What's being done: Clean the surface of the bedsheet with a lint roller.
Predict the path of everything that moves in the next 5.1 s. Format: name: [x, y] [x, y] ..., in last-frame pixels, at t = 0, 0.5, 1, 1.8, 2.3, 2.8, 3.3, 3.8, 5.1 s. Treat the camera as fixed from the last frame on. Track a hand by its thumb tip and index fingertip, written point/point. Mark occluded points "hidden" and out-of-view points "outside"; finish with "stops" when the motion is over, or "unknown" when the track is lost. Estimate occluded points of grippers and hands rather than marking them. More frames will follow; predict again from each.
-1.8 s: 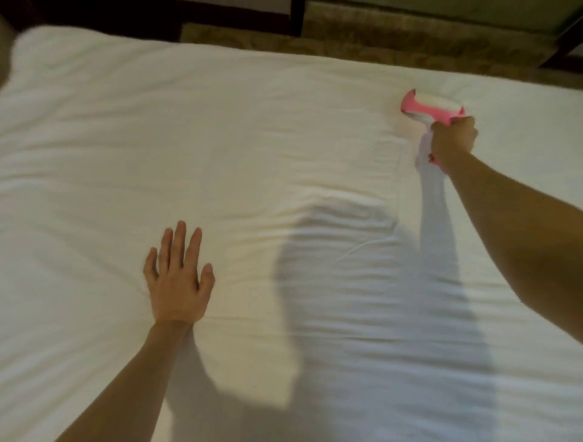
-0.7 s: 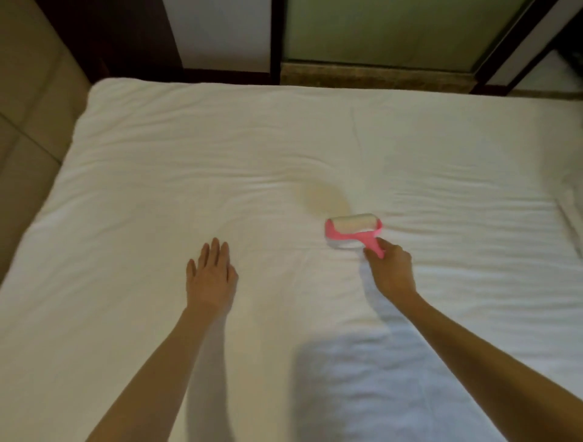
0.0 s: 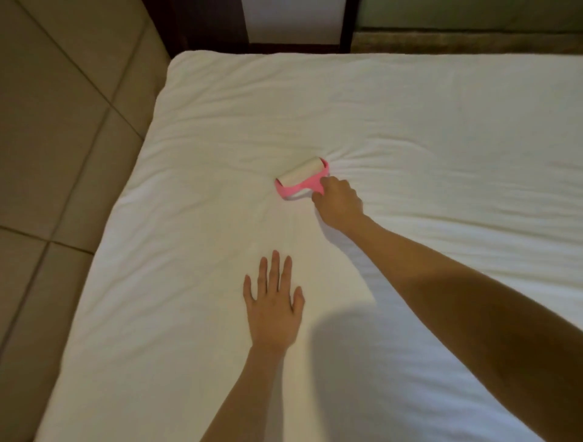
pink lint roller: [307, 181] [341, 221] [448, 308] [394, 158] [414, 192] [505, 347] outside [382, 316] outside
left hand: [294, 290]/[284, 261] [294, 289]/[284, 263] [334, 335]/[322, 306] [336, 332]/[324, 298] [336, 332]/[324, 297] [363, 378]/[359, 342] outside/[350, 401] outside/[311, 389] outside
right hand: [319, 192]/[324, 186] [358, 238]/[362, 235] [483, 335]/[480, 337] [407, 168]/[413, 158] [429, 211]/[427, 208] [536, 386]/[524, 378] outside [404, 337]/[402, 326] outside

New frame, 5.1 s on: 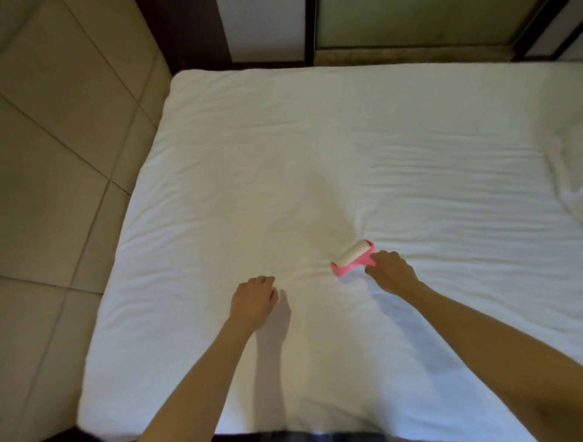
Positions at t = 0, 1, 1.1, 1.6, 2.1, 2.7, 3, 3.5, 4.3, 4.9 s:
pink lint roller: [357, 258] [289, 243] [266, 263] [198, 358] [177, 399] [181, 388] [213, 352] [317, 313] [313, 302] [310, 297]
pink lint roller cover: hidden hidden hidden outside outside outside outside [236, 345] [240, 329] [233, 303]
left hand: [274, 286]/[272, 276] [187, 345]/[185, 323] [175, 366]/[172, 343] outside outside outside [165, 399]/[156, 390] [236, 305]/[253, 296] [248, 262]/[271, 261] [237, 248]/[253, 246]
right hand: [370, 268]/[373, 264] [318, 258]/[322, 264] [295, 273]/[299, 279] [219, 361]/[222, 353] [196, 397]/[203, 393] [202, 389]/[209, 385] [238, 363]/[243, 358] [350, 331]/[358, 342] [362, 314]/[354, 309] [361, 311]/[350, 302]

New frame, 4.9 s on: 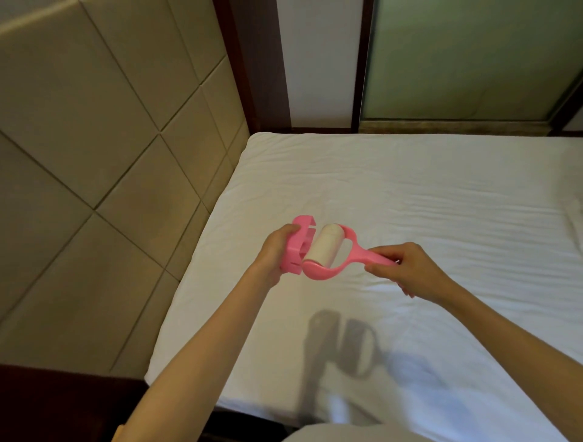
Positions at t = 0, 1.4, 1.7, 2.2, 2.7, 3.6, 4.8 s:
pink lint roller: [338, 252] [339, 225] [337, 226] [329, 234] [316, 238] [304, 246] [273, 253]
pink lint roller cover: [298, 244] [288, 221] [286, 220] [284, 226] [275, 231] [263, 245] [249, 253]
left hand: [298, 229]/[306, 233] [283, 206]/[290, 208] [283, 206]/[288, 209] [281, 213]/[284, 214] [271, 217]/[277, 217] [273, 224]/[269, 213] [241, 233]/[245, 230]
right hand: [367, 265]/[361, 255] [369, 240]/[359, 229] [367, 242]/[358, 233] [360, 251]/[352, 240] [347, 252]/[338, 242] [333, 258]/[328, 251] [296, 260]/[290, 251]

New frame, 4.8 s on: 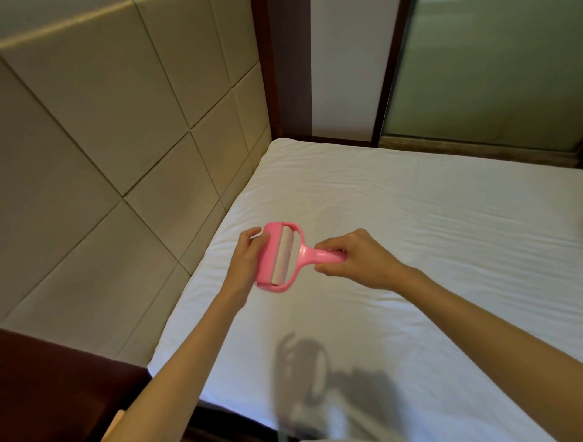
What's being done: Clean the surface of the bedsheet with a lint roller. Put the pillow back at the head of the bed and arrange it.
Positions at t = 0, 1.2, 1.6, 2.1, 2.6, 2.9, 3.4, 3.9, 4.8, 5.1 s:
pink lint roller: [293, 256] outside outside outside stops
pink lint roller cover: [269, 254] outside outside outside stops
left hand: [265, 233]/[267, 231] outside outside [183, 348]/[184, 339] [306, 297]/[314, 298] [401, 341]/[404, 336] [503, 371]/[506, 367] [558, 344]/[557, 343] outside outside
right hand: [317, 265]/[312, 256] [238, 367]/[242, 364] [229, 372]/[233, 368] [243, 326]/[246, 325] [377, 319]/[373, 320] [489, 378]/[484, 382] outside outside outside outside

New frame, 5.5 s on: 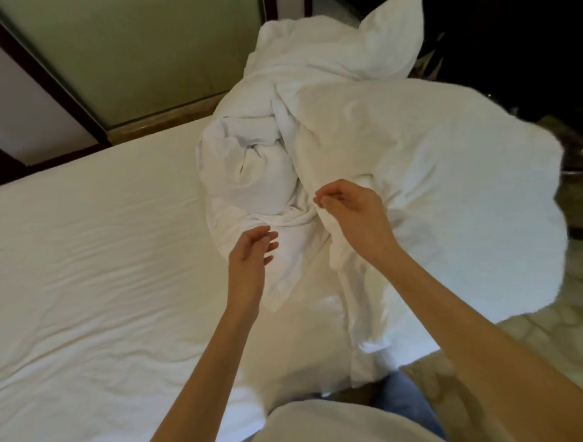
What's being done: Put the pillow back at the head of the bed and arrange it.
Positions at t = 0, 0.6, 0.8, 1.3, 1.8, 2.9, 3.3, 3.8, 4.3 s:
white pillow: [437, 205] [505, 173] [501, 170] [546, 149] outside outside outside outside outside
left hand: [265, 239]/[270, 229] [400, 200]/[370, 198] [413, 182]/[364, 199] [387, 170]/[374, 180] [325, 182]/[355, 196] outside outside outside outside
right hand: [325, 201]/[317, 199] [514, 146]/[515, 132] [517, 145]/[541, 136] [539, 108]/[532, 105] [531, 79]/[521, 64] [67, 287]/[83, 248] outside outside outside

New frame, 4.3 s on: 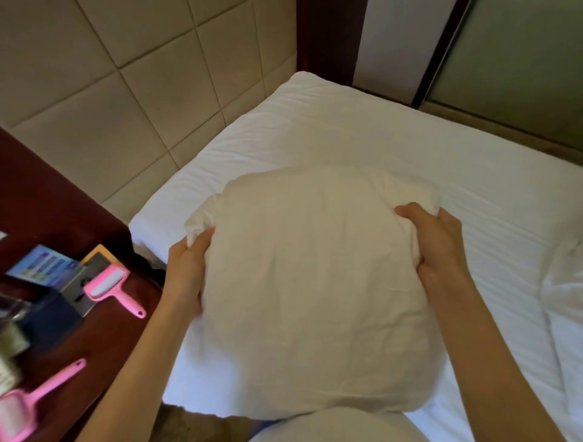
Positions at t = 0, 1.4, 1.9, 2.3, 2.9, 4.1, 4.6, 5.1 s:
white pillow: [310, 290] [252, 200] [266, 174] [276, 119] [298, 104] [292, 100] [293, 109] [293, 109]
left hand: [210, 225]/[215, 228] [182, 116]/[189, 119] [200, 89]/[201, 90] [221, 42]/[223, 44] [252, 80]/[250, 77] [219, 97]/[224, 96] [229, 74]/[234, 73] [232, 61]/[238, 60]
right hand: [396, 206]/[403, 197] [294, 136]/[310, 135] [314, 110]/[325, 105] [314, 64]/[319, 59] [321, 92]/[333, 101] [305, 110]/[313, 116] [292, 104]/[291, 110] [293, 93]/[290, 94]

